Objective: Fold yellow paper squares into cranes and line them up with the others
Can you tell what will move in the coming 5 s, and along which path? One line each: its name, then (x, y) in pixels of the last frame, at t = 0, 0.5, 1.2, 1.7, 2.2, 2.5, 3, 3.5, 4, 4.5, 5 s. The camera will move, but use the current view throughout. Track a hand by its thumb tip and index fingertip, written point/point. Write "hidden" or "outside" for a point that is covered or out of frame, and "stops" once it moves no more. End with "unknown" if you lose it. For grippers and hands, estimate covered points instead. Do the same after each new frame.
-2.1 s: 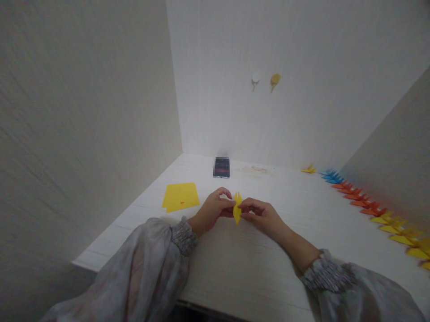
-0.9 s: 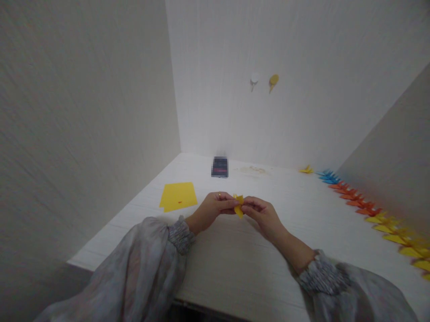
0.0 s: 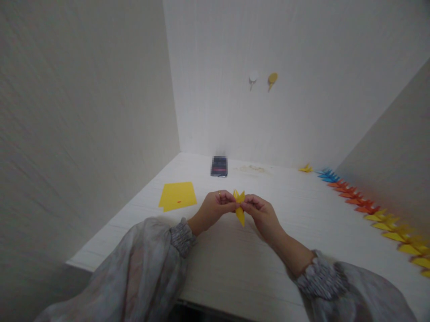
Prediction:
folded yellow paper crane: (240, 207) (239, 207) (239, 209) (236, 215) (236, 216) (237, 216) (234, 210) (236, 206) (234, 203) (242, 196) (236, 200)
left hand: (240, 206)/(235, 203) (241, 203)/(232, 197) (240, 202)/(233, 193) (238, 200)/(234, 207) (233, 194)/(232, 206) (236, 196)/(234, 204) (233, 191)/(230, 198) (236, 194)/(232, 200) (230, 189)/(232, 200) (234, 191)/(235, 199) (235, 193)/(235, 199)
right hand: (242, 204)/(242, 204) (241, 201)/(243, 204) (240, 203)/(246, 197) (236, 209)/(242, 199) (236, 211)/(240, 199) (237, 211)/(240, 200) (234, 205)/(236, 207) (236, 203)/(236, 209) (236, 204)/(236, 209) (243, 201)/(242, 203) (238, 211)/(231, 197)

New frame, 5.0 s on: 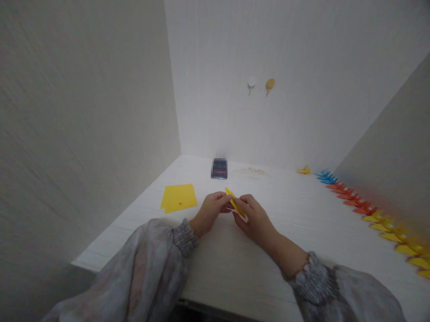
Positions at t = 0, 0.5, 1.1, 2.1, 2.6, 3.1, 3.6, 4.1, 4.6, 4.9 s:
left hand: (234, 195)/(233, 201) (235, 201)/(234, 203) stops
right hand: (237, 213)/(229, 199) (243, 214)/(234, 207) (241, 211)/(236, 211) (240, 206)/(240, 205) (238, 205)/(239, 205) (238, 205)/(241, 205) (235, 208)/(240, 210) (236, 209)/(238, 209) (233, 207)/(232, 207) (233, 208)/(233, 210)

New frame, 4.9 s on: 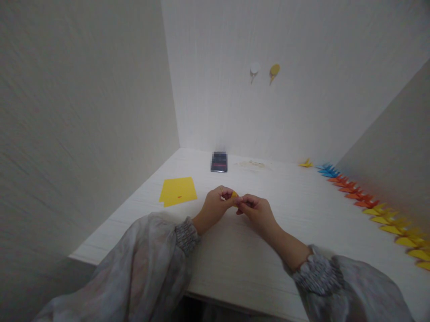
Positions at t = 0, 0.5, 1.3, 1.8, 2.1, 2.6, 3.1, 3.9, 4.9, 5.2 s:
left hand: (241, 197)/(237, 198) (239, 196)/(239, 198) (235, 193)/(238, 200) (234, 190)/(233, 201) (234, 191)/(234, 200) (239, 194)/(238, 200) (237, 192)/(234, 205) (243, 202)/(236, 198) (236, 194)/(233, 192) (236, 193)/(233, 191)
right hand: (236, 202)/(236, 204) (235, 202)/(234, 205) (234, 205)/(235, 207) (232, 205)/(232, 205) (230, 207)/(228, 211) (234, 207)/(236, 213) (233, 209)/(237, 214) (238, 205)/(241, 211) (240, 196)/(240, 197) (241, 196)/(241, 196)

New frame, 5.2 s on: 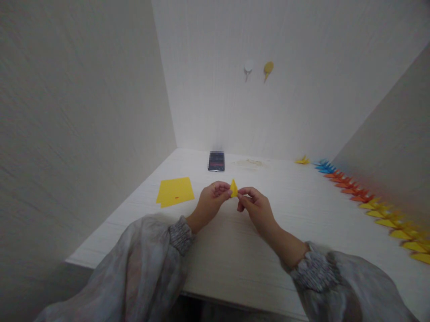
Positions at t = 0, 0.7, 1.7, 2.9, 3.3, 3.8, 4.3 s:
folded yellow paper crane: (234, 189) (236, 189) (236, 192) (237, 199) (237, 199) (236, 198) (237, 195)
left hand: (233, 192)/(230, 189) (236, 198)/(231, 191) (234, 198)/(233, 193) (236, 202)/(229, 194) (236, 202)/(222, 189) (236, 200)/(226, 188) (236, 197)/(226, 191)
right hand: (238, 194)/(239, 194) (241, 195)/(242, 188) (240, 198)/(240, 197) (240, 200)/(246, 190) (239, 201)/(248, 189) (239, 200)/(243, 190) (239, 197)/(246, 185)

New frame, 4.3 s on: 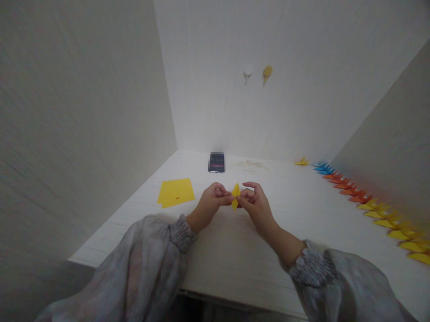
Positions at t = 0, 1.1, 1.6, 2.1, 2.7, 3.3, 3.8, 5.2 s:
left hand: (235, 198)/(225, 191) (235, 196)/(235, 191) (235, 199)/(231, 188) (235, 201)/(232, 194) (233, 198)/(232, 195) (235, 198)/(225, 189) (233, 198)/(218, 188) (232, 198)/(218, 189)
right hand: (237, 197)/(244, 186) (238, 198)/(240, 190) (236, 198)/(238, 192) (237, 199)/(237, 194) (240, 199)/(239, 196) (236, 200)/(240, 190) (235, 199)/(237, 197) (233, 200)/(235, 200)

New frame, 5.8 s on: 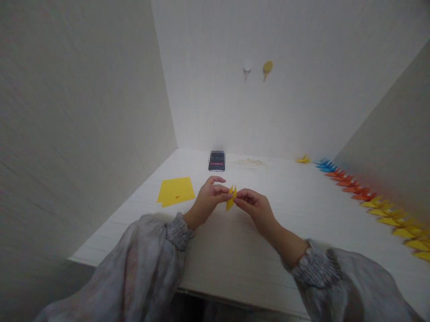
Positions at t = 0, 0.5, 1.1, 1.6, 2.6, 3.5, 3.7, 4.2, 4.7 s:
folded yellow paper crane: (231, 198) (232, 202) (233, 201) (234, 200) (234, 202) (230, 205) stops
left hand: (233, 195)/(224, 183) (234, 197)/(227, 184) (238, 198)/(234, 195) (237, 198)/(236, 197) (237, 196)/(236, 198) (238, 204)/(228, 190) stops
right hand: (235, 199)/(235, 199) (240, 196)/(239, 193) (239, 197)/(239, 190) (237, 198)/(237, 196) (244, 190)/(242, 194) (238, 194)/(237, 200) (239, 195)/(237, 198) (238, 200)/(239, 200) (241, 202)/(239, 204)

